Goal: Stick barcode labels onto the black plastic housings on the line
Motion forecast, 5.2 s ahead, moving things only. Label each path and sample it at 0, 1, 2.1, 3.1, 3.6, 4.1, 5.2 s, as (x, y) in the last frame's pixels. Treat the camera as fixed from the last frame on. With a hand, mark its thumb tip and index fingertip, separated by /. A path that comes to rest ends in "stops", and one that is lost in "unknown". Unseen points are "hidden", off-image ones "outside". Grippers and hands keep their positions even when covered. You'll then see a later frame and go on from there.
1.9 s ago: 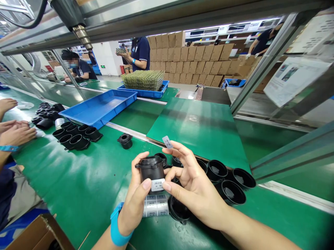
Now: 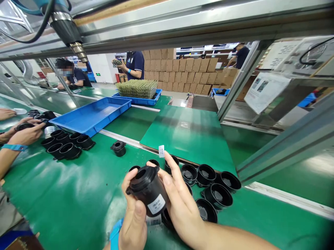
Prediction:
black plastic housing: (148, 190) (135, 157) stops
black plastic housing: (119, 148) (117, 150) (146, 175) (145, 172) (145, 175) stops
white barcode label: (161, 151) (168, 149) (156, 150) (171, 155) (158, 173) (149, 186) (148, 186)
left hand: (134, 194)/(129, 171) (119, 151)/(118, 148) unknown
right hand: (168, 173)/(164, 152) (170, 173)/(172, 150) (151, 186)/(159, 151) (175, 156)/(175, 156) (161, 171)/(160, 151) (152, 186)/(155, 156) (151, 187)/(155, 153)

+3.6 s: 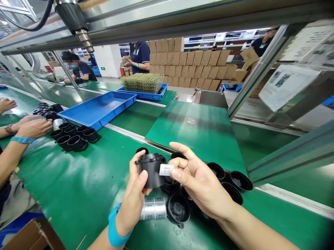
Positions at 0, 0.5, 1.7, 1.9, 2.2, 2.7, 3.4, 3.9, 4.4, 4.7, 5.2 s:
black plastic housing: (152, 170) (153, 172) (152, 172) (153, 172) (153, 172) (152, 172) (152, 172) (151, 172) (150, 172) (158, 181) hidden
white barcode label: (166, 169) (157, 181) (156, 182) (156, 182) (155, 182) (156, 181) (155, 182) (156, 182) (156, 183) (166, 194) hidden
right hand: (171, 167)/(169, 147) (161, 183)/(162, 152) (159, 183)/(162, 149) (159, 185)/(161, 150) (159, 184)/(160, 151) (159, 183)/(160, 151) (158, 184)/(160, 153) (158, 185)/(160, 154) (159, 185)/(164, 154) (154, 199)/(161, 153) (174, 159)/(168, 151)

